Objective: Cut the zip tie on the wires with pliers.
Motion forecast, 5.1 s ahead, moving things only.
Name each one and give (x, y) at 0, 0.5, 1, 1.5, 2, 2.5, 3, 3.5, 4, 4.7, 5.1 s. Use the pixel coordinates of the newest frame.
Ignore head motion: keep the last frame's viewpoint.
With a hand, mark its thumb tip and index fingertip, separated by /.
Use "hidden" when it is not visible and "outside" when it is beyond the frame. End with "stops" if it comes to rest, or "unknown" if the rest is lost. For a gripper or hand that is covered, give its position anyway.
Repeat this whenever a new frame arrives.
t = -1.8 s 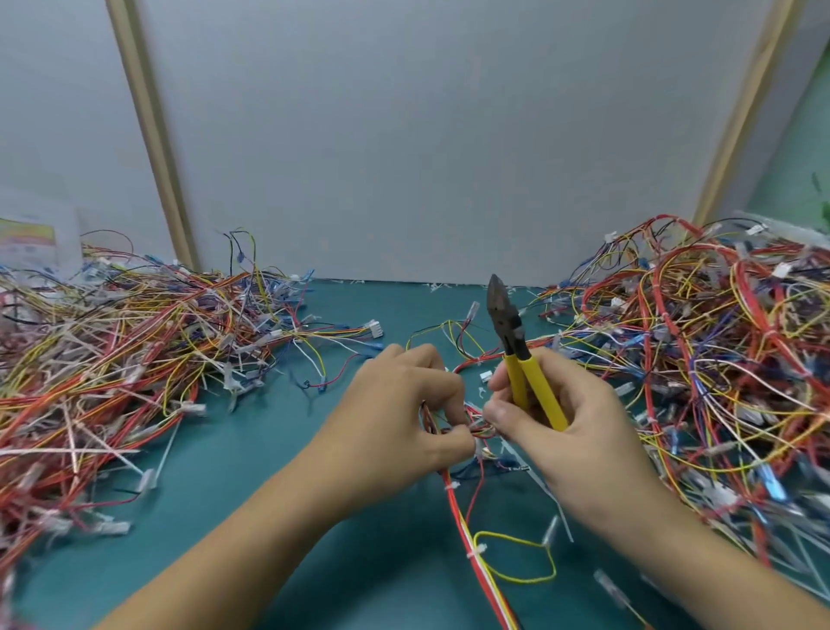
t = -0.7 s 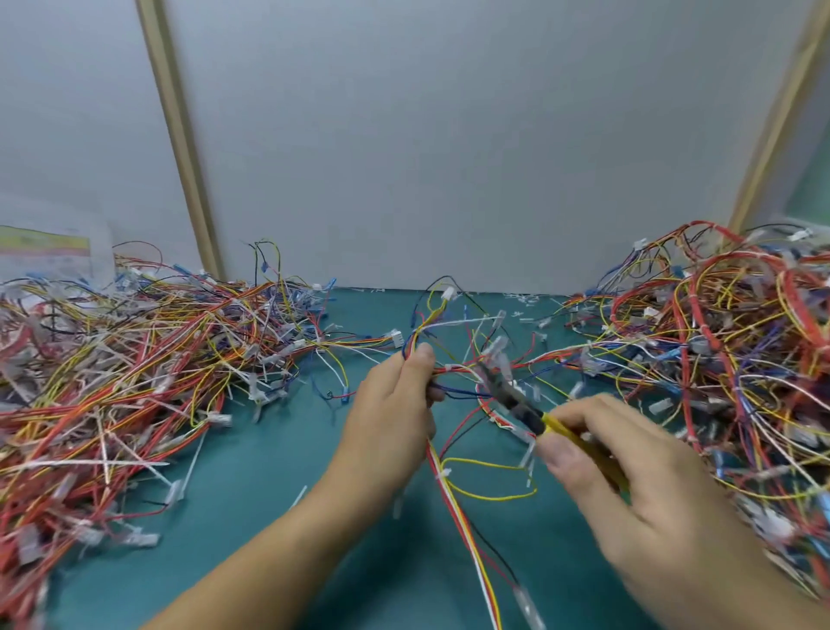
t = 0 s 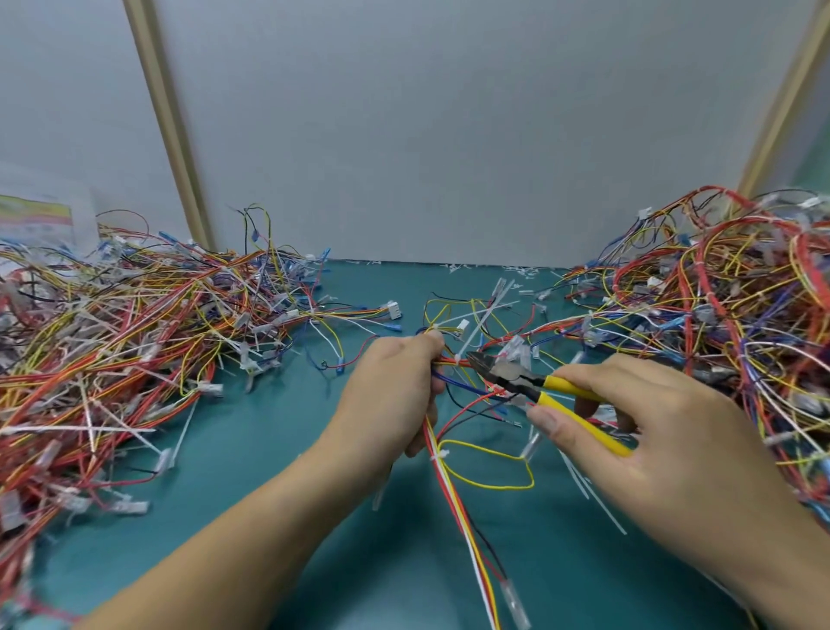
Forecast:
yellow-handled cutting pliers: (538, 390) (539, 396) (541, 394) (540, 397) (558, 376) (523, 493) (533, 520) (533, 520) (527, 519) (587, 341) (547, 399)
red, yellow and white wire harness: (431, 442) (434, 442) (436, 443) (437, 447) (437, 444) (394, 421) (441, 418) (465, 417) (400, 380) (445, 386) (483, 411)
left hand: (436, 335)/(431, 378) (441, 336)/(436, 381) (443, 339)/(438, 383) (445, 342)/(440, 389) (438, 319)/(434, 392) (405, 331)/(418, 345) (513, 346)/(492, 315) (521, 379)/(513, 344) (403, 295)/(405, 253) (444, 325)/(450, 265) (486, 348)/(495, 285)
right hand: (545, 410)/(549, 394) (545, 414)/(545, 405) (550, 410)/(553, 408) (547, 412)/(551, 410) (570, 372)/(559, 410) (537, 530)/(508, 475) (555, 395)/(546, 396) (537, 406)/(545, 426) (530, 563)/(516, 467) (614, 344)/(541, 374) (568, 383)/(524, 451)

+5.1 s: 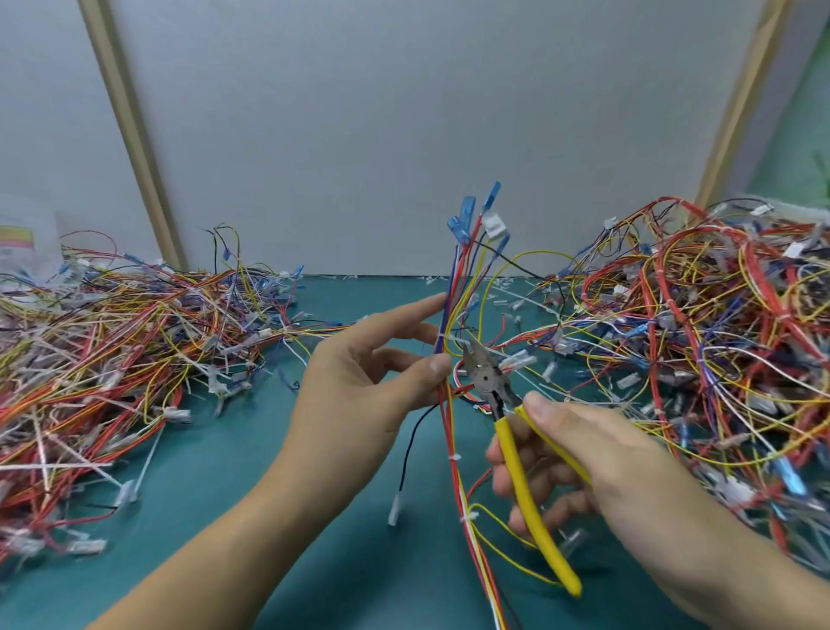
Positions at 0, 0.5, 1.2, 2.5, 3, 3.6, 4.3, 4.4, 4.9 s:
yellow-handled cutting pliers: (508, 416) (514, 418) (521, 421) (602, 347) (639, 326) (637, 125) (556, 294) (556, 299) (548, 314)
red, yellow and white wire harness: (450, 429) (456, 436) (460, 444) (360, 451) (352, 454) (304, 401) (261, 434) (265, 445) (261, 452)
left hand: (452, 364)/(458, 302) (458, 370)/(465, 307) (461, 376)/(470, 317) (402, 316)/(379, 315) (399, 319)/(386, 312) (312, 288)/(311, 295) (501, 357)/(489, 340) (483, 366)/(476, 349) (475, 371)/(472, 373)
right hand: (529, 397)/(492, 467) (527, 397)/(492, 468) (533, 394)/(507, 475) (562, 376)/(552, 373) (590, 351)/(580, 339) (557, 183)/(564, 163) (490, 348)/(503, 317) (484, 356)/(499, 325) (477, 364)/(493, 350)

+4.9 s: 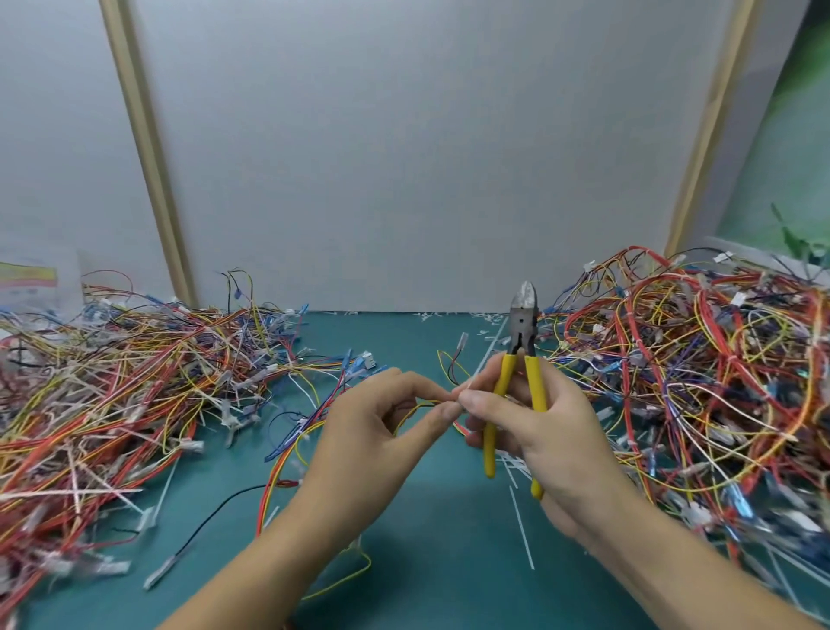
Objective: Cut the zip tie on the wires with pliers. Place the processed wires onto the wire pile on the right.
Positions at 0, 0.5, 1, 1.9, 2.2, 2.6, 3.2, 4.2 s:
yellow-handled cutting pliers: (520, 357) (530, 348) (547, 412) (534, 442) (535, 442) (541, 436) (478, 473) (448, 586)
red, yellow and white wire harness: (274, 478) (274, 478) (271, 482) (277, 483) (277, 483) (278, 482) (263, 510) (318, 340)
left hand: (460, 406)/(457, 407) (458, 410)/(459, 401) (424, 386)/(430, 388) (437, 396)/(442, 397) (442, 401)/(445, 399) (438, 396)/(441, 397) (341, 387)/(291, 403) outside
right hand: (462, 399)/(476, 387) (468, 391)/(488, 378) (520, 425)/(529, 430) (511, 459)/(516, 453) (507, 456)/(527, 459) (506, 454)/(562, 468) (476, 488)/(480, 477) (344, 74)/outside

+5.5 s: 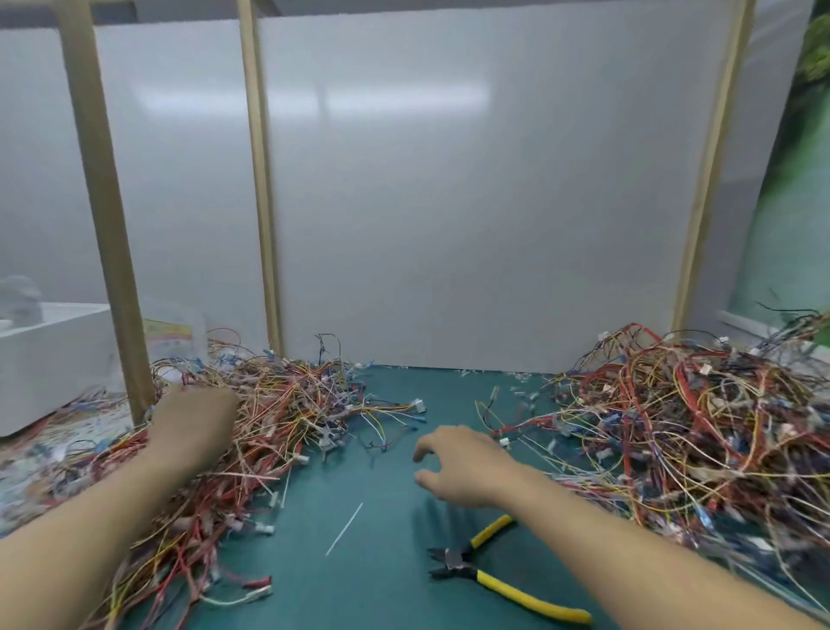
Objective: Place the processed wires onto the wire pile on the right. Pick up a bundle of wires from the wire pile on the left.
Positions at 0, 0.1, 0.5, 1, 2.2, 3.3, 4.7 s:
red wire harness with blue connectors: hidden hidden (369, 427) (391, 424) (452, 501) (428, 435) (479, 411)
left hand: (213, 413)/(216, 431) (250, 398)/(250, 412) (404, 487)/(408, 460) (291, 438)/(275, 423) (408, 404)/(418, 392) (359, 369)/(367, 368) (365, 395)/(359, 401)
right hand: (417, 471)/(414, 457) (405, 463)/(401, 459) (395, 456)/(375, 466) (415, 445)/(410, 459) (419, 436)/(411, 462) (457, 344)/(456, 372) (476, 298)/(477, 325)

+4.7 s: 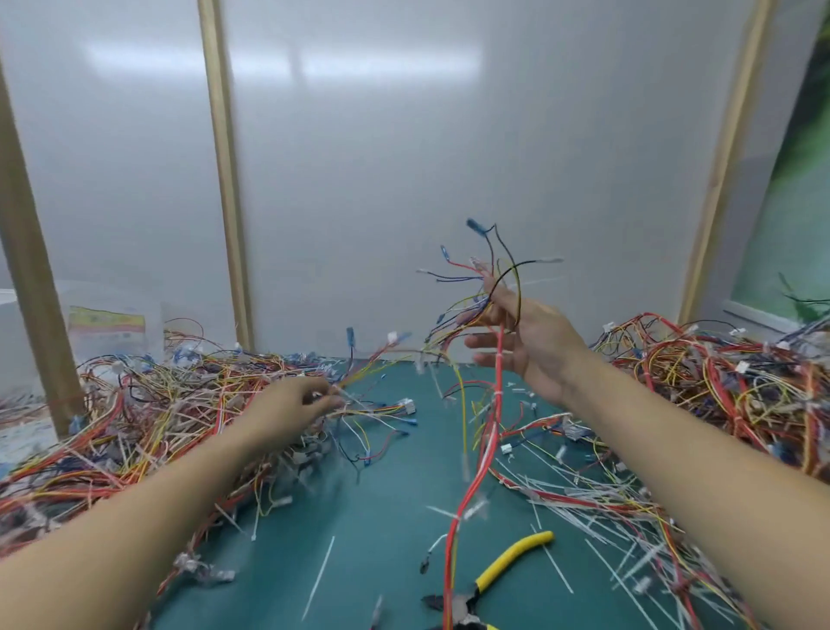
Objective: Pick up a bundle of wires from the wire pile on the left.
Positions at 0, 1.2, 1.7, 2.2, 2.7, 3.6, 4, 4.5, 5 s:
red wire harness with blue connectors: (494, 429) (443, 432) (448, 425) (479, 487) (472, 539) stops
red and yellow wire harness with zip ties: (324, 396) (253, 310) (277, 271) (286, 329) (341, 338) (359, 380) (360, 376) (379, 374) (410, 337)
left hand: (346, 397)/(339, 404) (317, 225)/(321, 240) (372, 167)/(371, 181) (355, 257)/(337, 272) (409, 241)/(397, 255) (348, 342)/(322, 369) (217, 430)/(200, 459) (263, 384)/(243, 429) (391, 481)/(402, 478)
right hand: (481, 282)/(484, 316) (456, 306)/(456, 319) (457, 296)/(452, 307) (497, 337)/(498, 349) (364, 292)/(358, 300) (308, 384)/(320, 374) (372, 381)/(370, 387) (398, 390)/(397, 398) (479, 276)/(458, 278)

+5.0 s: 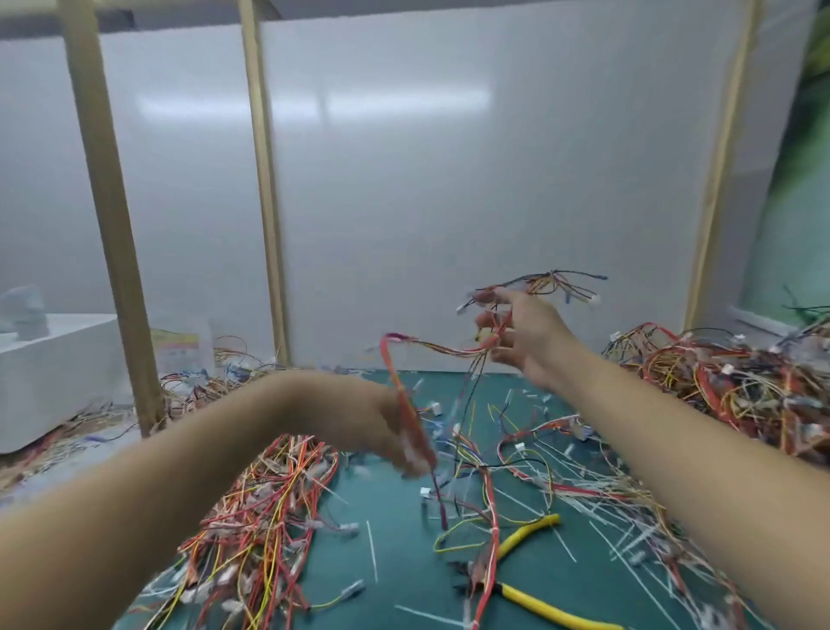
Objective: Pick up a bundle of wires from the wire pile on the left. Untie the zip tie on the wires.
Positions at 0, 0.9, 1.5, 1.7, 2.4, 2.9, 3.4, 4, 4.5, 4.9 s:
red wire harness with blue connectors: (493, 513) (532, 526) (387, 413) (346, 407) (227, 389) (267, 391) stops
red and yellow wire harness with zip ties: (434, 347) (579, 285) (627, 287) (610, 318) (439, 433) (421, 443) (461, 417) (488, 400) (477, 436) (488, 453)
left hand: (423, 460)/(432, 460) (561, 530)/(502, 503) (365, 291)/(371, 303) unknown
right hand: (490, 295)/(473, 297) (559, 157)/(545, 164) (594, 153)/(590, 164) (580, 187)/(578, 197) (458, 318)/(447, 329) (448, 367)/(447, 379) (491, 469)/(492, 450) (543, 421)/(528, 429) (521, 446)/(503, 437) (517, 458)/(512, 465)

